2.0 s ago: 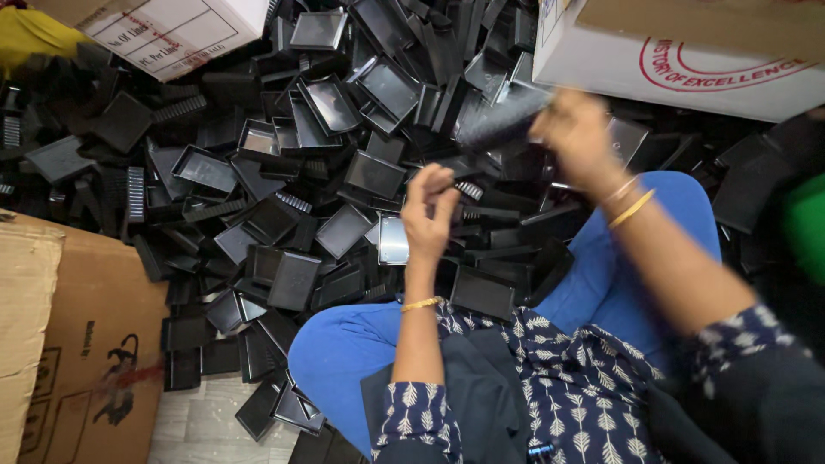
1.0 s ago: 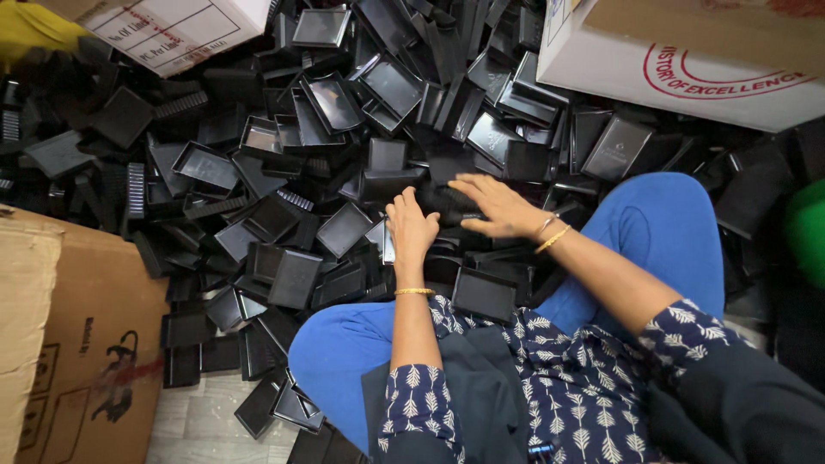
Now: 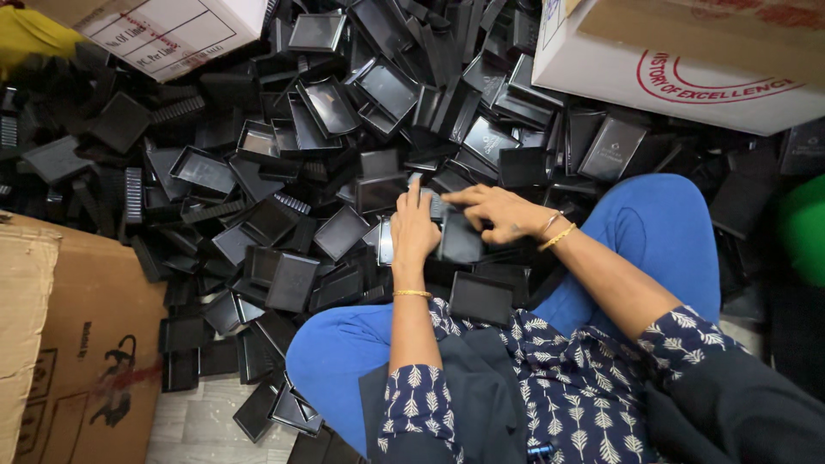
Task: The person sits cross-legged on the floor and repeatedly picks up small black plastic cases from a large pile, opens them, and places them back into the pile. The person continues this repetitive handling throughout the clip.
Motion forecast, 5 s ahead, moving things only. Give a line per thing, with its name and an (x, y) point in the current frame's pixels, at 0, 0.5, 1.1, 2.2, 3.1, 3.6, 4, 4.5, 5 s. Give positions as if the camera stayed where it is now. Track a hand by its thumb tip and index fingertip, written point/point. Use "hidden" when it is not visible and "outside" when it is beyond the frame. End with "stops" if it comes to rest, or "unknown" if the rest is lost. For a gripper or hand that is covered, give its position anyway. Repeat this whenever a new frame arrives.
black plastic case: (460, 236) (477, 217) (476, 180) hidden hidden hidden hidden hidden hidden
black plastic case with ribbed edge: (380, 193) (380, 193) (380, 193) (380, 193) (392, 195) (391, 205) (400, 208) (470, 190) (476, 194)
left hand: (430, 219)/(430, 187) (443, 230)/(415, 204) (479, 215)/(459, 169) (403, 199)/(353, 175) (406, 186)/(373, 180) (359, 188)/(361, 186) (367, 189)/(367, 175) (493, 203)/(465, 161) (504, 214)/(471, 164)
right hand: (489, 240)/(489, 227) (493, 229)/(480, 194) (498, 175)/(491, 135) outside (478, 226)/(471, 208) (474, 235)/(487, 215) (467, 220)/(467, 193) (494, 181)/(462, 169) (490, 187)/(458, 171)

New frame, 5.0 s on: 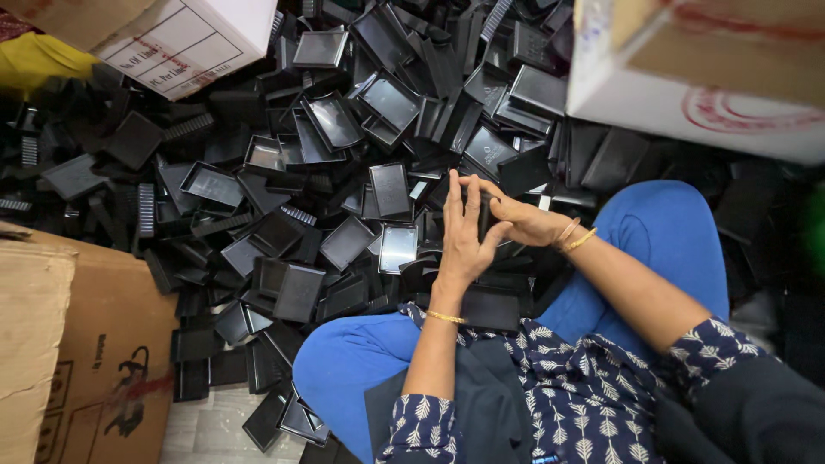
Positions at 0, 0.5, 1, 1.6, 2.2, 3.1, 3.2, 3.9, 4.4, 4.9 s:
black plastic case with ribbed edge: (477, 206) (480, 185) hidden hidden hidden hidden hidden hidden hidden hidden
black plastic case: hidden hidden hidden hidden (470, 226) (441, 187) (463, 193) (398, 183) (395, 201) (477, 215)
black plastic case half: hidden hidden hidden hidden hidden (501, 196) (505, 196) (492, 220) hidden hidden
left hand: (508, 223)/(474, 174) (470, 208)/(453, 186) (464, 200)/(444, 174) (459, 202)/(447, 182) (463, 233)/(449, 207) (432, 197)/(426, 194) (450, 201)/(440, 191) (362, 212)/(380, 178) (391, 216)/(377, 170) (473, 245)/(479, 205)
right hand: (493, 197)/(462, 181) (497, 184)/(491, 161) (763, 4)/outside (505, 244)/(502, 212) (505, 256)/(504, 236) (520, 190)/(513, 174) (528, 185)/(523, 167) (504, 251)/(515, 211) (497, 238)/(500, 196) (491, 243)/(498, 177)

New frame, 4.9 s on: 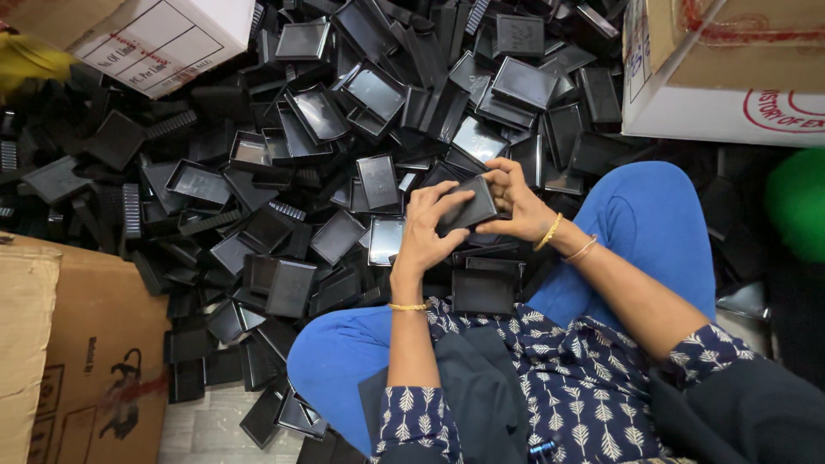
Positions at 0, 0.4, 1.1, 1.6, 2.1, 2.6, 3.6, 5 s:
left hand: (464, 234)/(468, 194) (472, 220)/(460, 184) (438, 203)/(418, 182) (462, 224)/(450, 197) (462, 224)/(443, 208) (472, 207)/(451, 169) (463, 199)/(448, 174) (380, 212)/(365, 204)
right hand: (482, 232)/(486, 165) (499, 195)/(491, 156) (541, 121)/(541, 90) (504, 179)/(508, 148) (476, 177)/(487, 152) (480, 211)/(477, 142) (485, 180)/(483, 142) (497, 225)/(483, 197)

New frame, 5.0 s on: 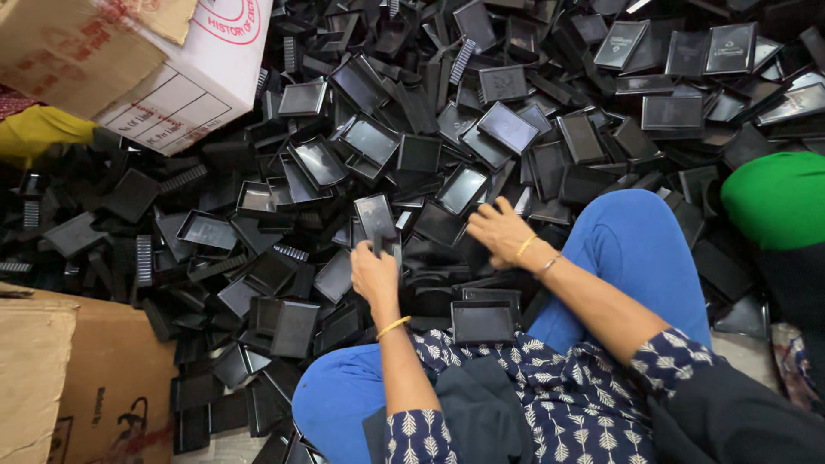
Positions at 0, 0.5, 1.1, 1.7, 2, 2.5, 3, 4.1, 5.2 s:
black plastic case: hidden (482, 198) (475, 206) (475, 209) (475, 210) (463, 224) (470, 212) (473, 201) (472, 200)
left hand: (380, 250)/(365, 243) (382, 240)/(353, 225) (444, 252)/(432, 213) (450, 239)/(433, 210) (466, 234)/(457, 206) (434, 228)/(432, 192) (445, 234)/(450, 205) (492, 239)/(475, 224) (466, 225)/(450, 200)
right hand: (493, 257)/(478, 231) (477, 214)/(493, 165) (469, 223)/(472, 178) (470, 223)/(472, 178) (471, 223)/(473, 178) (470, 207)/(461, 191) (485, 196)/(468, 179) (491, 192)/(472, 168) (488, 189)/(468, 172)

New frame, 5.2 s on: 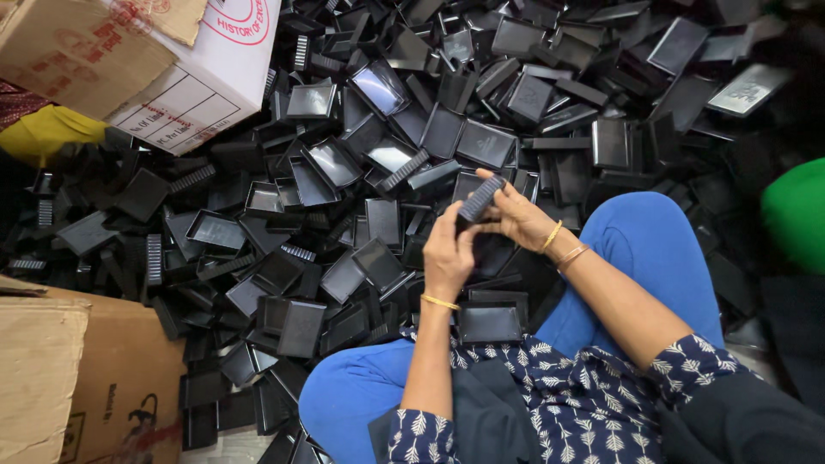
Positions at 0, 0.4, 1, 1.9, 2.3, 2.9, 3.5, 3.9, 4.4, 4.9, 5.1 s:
black plastic case: (480, 201) (469, 213) (392, 215) hidden hidden hidden hidden hidden hidden hidden hidden
black plastic case with ribbed edge: hidden hidden (483, 198) (506, 190) (490, 191) (459, 229) (481, 206) (461, 209) (388, 227) (474, 212) (566, 120)
left hand: (473, 227)/(458, 202) (448, 222)/(437, 205) (374, 223)/(366, 213) (433, 227)/(417, 207) (446, 239)/(431, 223) (475, 244)/(443, 215) (481, 248)/(458, 208) (444, 235)/(431, 214) (370, 237)/(362, 219) (443, 229)/(418, 203) (403, 224)/(375, 201)
right hand: (497, 191)/(476, 173) (483, 203)/(476, 190) (487, 214)/(485, 203) (547, 161)/(503, 157) (497, 209)/(487, 168) (476, 253)/(452, 206) (496, 198)/(475, 176) (482, 210)/(476, 197) (452, 253)/(449, 234) (476, 234)/(488, 178) (548, 174)/(616, 93)

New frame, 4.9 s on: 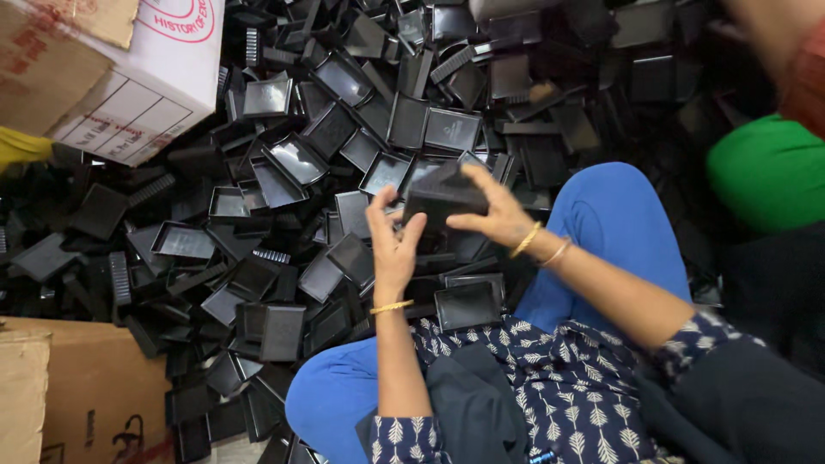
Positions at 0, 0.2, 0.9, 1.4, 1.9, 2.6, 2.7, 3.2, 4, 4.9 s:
black plastic case with ribbed edge: (445, 197) (522, 96) outside outside outside outside outside hidden hidden hidden
black plastic case half: hidden hidden hidden hidden (372, 231) (372, 231) (372, 231) (372, 231) (378, 237) (463, 246)
black plastic case half: hidden hidden hidden hidden hidden hidden hidden hidden (460, 247) (472, 228)
left hand: (416, 218)/(389, 193) (374, 216)/(343, 196) (380, 250)/(368, 240) (383, 250)/(372, 239) (386, 251)/(373, 239) (390, 250)/(378, 239) (390, 251)/(377, 239) (414, 260)/(406, 247) (394, 231)/(357, 211) (479, 265)/(453, 227)
right hand: (449, 219)/(456, 162) (510, 153)/(568, 64) (817, 30)/outside (740, 39)/outside (773, 13)/outside (624, 62)/(640, 37) (623, 33)/(655, 4) (480, 334)/(459, 290) (469, 253)/(454, 249) (489, 234)/(488, 183)

